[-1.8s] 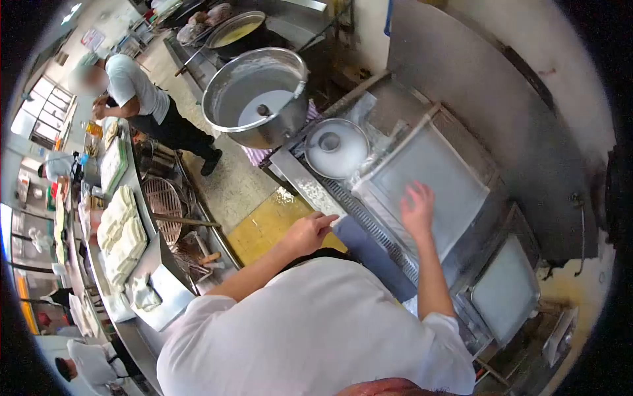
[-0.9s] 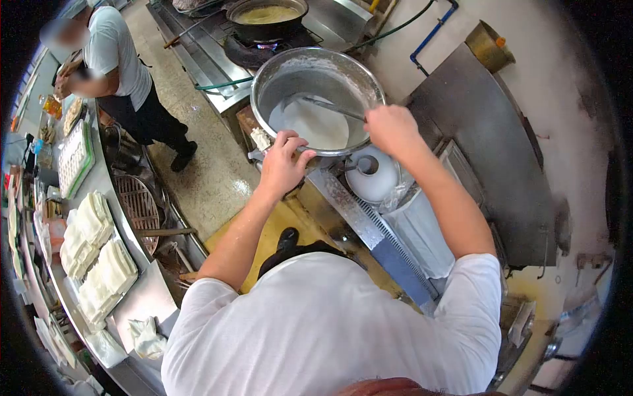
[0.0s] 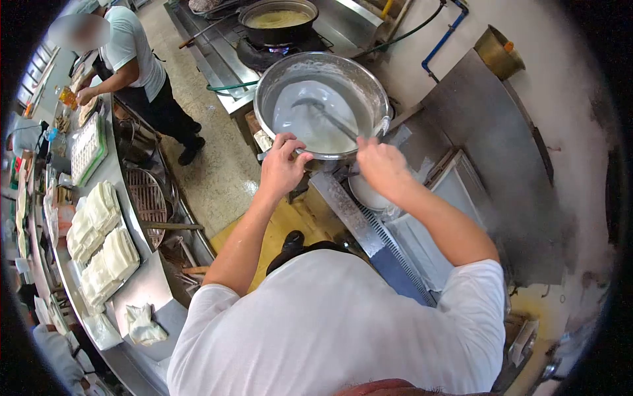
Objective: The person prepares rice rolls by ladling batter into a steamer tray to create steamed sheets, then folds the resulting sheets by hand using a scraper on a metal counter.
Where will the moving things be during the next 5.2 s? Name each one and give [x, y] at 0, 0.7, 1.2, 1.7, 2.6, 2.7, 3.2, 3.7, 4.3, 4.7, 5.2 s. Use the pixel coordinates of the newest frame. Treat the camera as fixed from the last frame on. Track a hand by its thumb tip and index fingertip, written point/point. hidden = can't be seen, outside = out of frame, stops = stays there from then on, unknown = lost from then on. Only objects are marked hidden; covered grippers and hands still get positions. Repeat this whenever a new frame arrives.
long metal ladle with wooden handle: [338, 124] [344, 127] [331, 138] [352, 142] [343, 142] [342, 139] [365, 132] [384, 148] [361, 100] [322, 84] [289, 79]
small metal measuring cup with handle: [371, 171] [371, 171] [371, 171] [371, 171] [371, 171] [371, 171] hidden hidden [371, 173] [389, 165] [351, 87]
left hand: [311, 155]/[303, 147] [311, 154]/[302, 148] [310, 153]/[303, 147] [309, 154]/[303, 147] [312, 156]/[304, 149] [312, 155]/[304, 148] [311, 154]/[306, 146] [396, 166]/[409, 162] [370, 100]/[376, 100] [332, 72]/[332, 67] [295, 71]/[296, 67]
right hand: [369, 158]/[370, 149] [373, 158]/[374, 158] [369, 165]/[368, 163] [390, 152]/[395, 155] [363, 153]/[371, 162] [367, 155]/[375, 166] [391, 188]/[388, 192] [433, 203]/[417, 181] [362, 174]/[360, 176] [381, 163]/[380, 165] [368, 99]/[364, 99]

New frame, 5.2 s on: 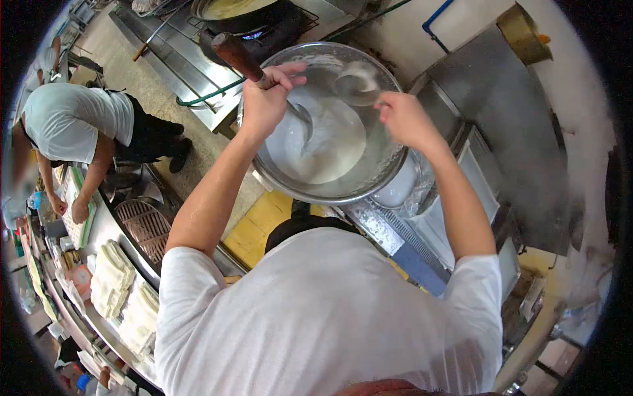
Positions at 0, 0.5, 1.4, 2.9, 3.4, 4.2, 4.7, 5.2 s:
long metal ladle with wooden handle: [277, 95] [255, 129] [263, 114] hidden [390, 137] stops
small metal measuring cup with handle: [357, 86] [318, 106] [326, 159] [483, 227] [477, 232] [498, 213] [499, 236] [496, 249]
left hand: [284, 88]/[286, 86] [258, 123]/[258, 125] [279, 111]/[280, 106] [402, 235]/[398, 226] [433, 226]/[437, 221] [444, 228]/[449, 220] [460, 217]/[458, 194] [481, 206]/[480, 183]
right hand: [387, 113]/[381, 110] [337, 120]/[334, 116] [365, 170]/[356, 174] [475, 235]/[474, 238] [471, 242]/[469, 243] [485, 229]/[490, 221] [480, 254]/[489, 244] [478, 268]/[486, 257]

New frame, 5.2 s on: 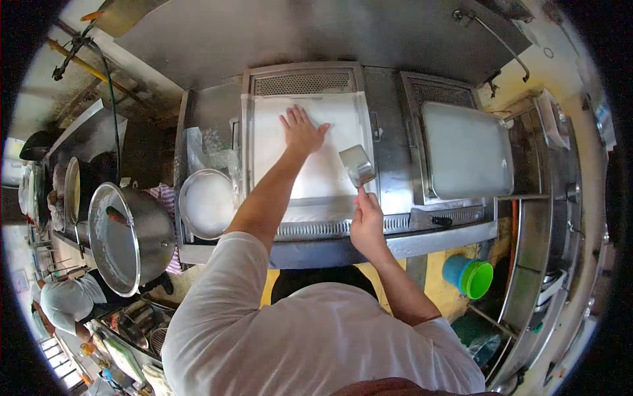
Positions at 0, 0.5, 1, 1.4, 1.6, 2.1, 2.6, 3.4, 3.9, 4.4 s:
small metal measuring cup with handle: [357, 164] [355, 153] [301, 181] [210, 234] [210, 217] [202, 216] stops
square metal steamer lid: hidden hidden hidden outside outside outside outside [208, 320] [302, 146] [314, 136]
crumpled off-white rag: hidden hidden hidden outside outside outside outside [184, 357] [282, 114] [307, 109]
left hand: [325, 124]/[299, 108] [256, 173]/[245, 165] [214, 235]/[214, 231] [205, 305]/[203, 302] [198, 349]/[191, 344] outside outside [189, 367]/[180, 378] [287, 123]/[268, 115] [310, 110]/[296, 98]
right hand: [361, 208]/[359, 185] [367, 195]/[363, 169] [325, 212]/[316, 197] [236, 248]/[225, 240] [223, 225]/[218, 221] [219, 231]/[217, 230] [236, 239]/[235, 226] [414, 215]/[410, 206] [449, 266]/[449, 261] [434, 277]/[434, 271]

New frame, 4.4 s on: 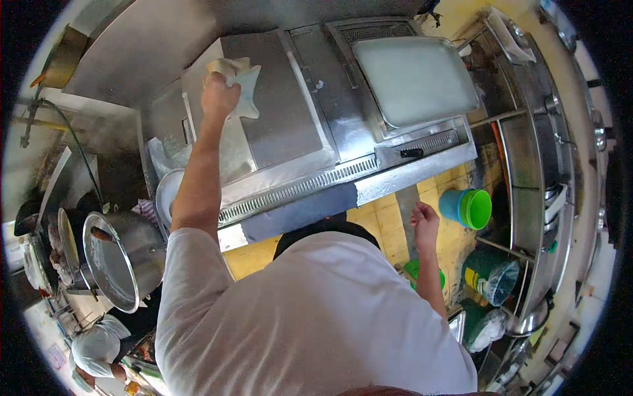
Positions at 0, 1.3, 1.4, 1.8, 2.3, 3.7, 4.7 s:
square metal steamer lid: [252, 107] [239, 113] [239, 113] [239, 113] [239, 113] [239, 113] hidden
crumpled off-white rag: [235, 84] [224, 95] [224, 93] [227, 91] [227, 91] [227, 91] hidden
left hand: [237, 83]/[222, 78] [213, 222]/[208, 217] [217, 219]/[212, 214] [290, 212]/[285, 203] [313, 183]/[329, 170] [312, 361]/[306, 360] outside
right hand: [415, 209]/[415, 204] [227, 86]/[236, 65] [246, 89]/[253, 70] [404, 107]/[406, 100] [339, 204]/[321, 185] [293, 355]/[296, 350] outside

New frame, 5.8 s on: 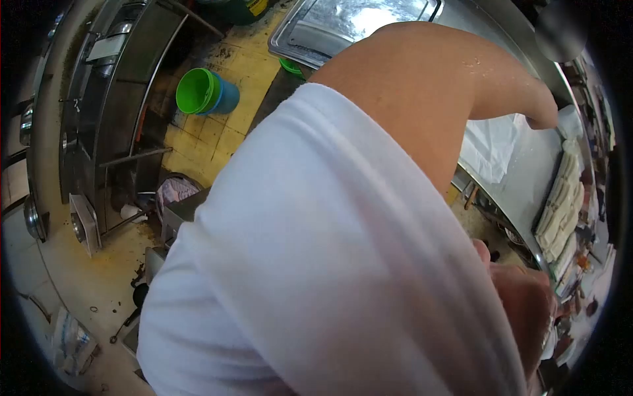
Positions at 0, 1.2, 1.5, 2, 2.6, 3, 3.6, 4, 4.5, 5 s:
thin white steaming cloth: [490, 147] [490, 147] [490, 147] [490, 147] [475, 121] [491, 122] [476, 151] [455, 180] [389, 234] [272, 297]
right hand: [457, 287]/[448, 282] [451, 248]/[450, 256] [446, 256]/[448, 274] unknown

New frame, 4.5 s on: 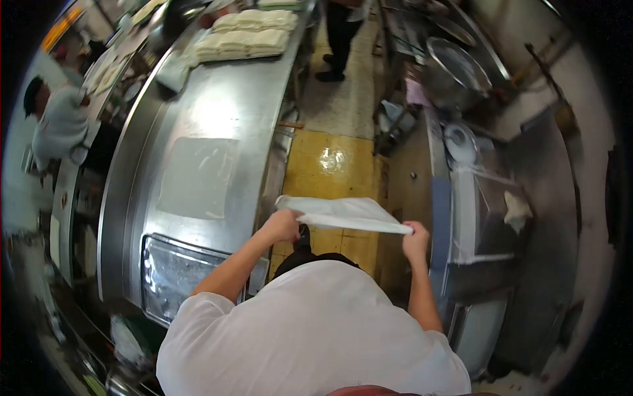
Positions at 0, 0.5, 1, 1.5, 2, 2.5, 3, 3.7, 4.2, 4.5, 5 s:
thin white steaming cloth: [344, 214] [454, 319] [514, 352] [495, 337] [488, 334] [487, 343] [499, 362] [510, 344] [513, 354] stops
left hand: [298, 226]/[302, 223] [433, 325]/[436, 321] [551, 290]/[556, 287] [481, 329]/[481, 323] [467, 323]/[467, 319] [470, 322]/[469, 318] [508, 355]/[508, 355] [539, 337]/[539, 337] [536, 350]/[536, 351] [543, 342]/[543, 340] [547, 337]/[547, 333]
right hand: [409, 231]/[405, 225] [415, 311]/[435, 292] [487, 389]/[488, 388] [464, 368]/[471, 366] [457, 355]/[460, 350] [455, 363]/[457, 360] [489, 355]/[491, 351] [482, 352]/[483, 348] [496, 357]/[498, 350] [486, 365]/[486, 360] [472, 371]/[470, 368]

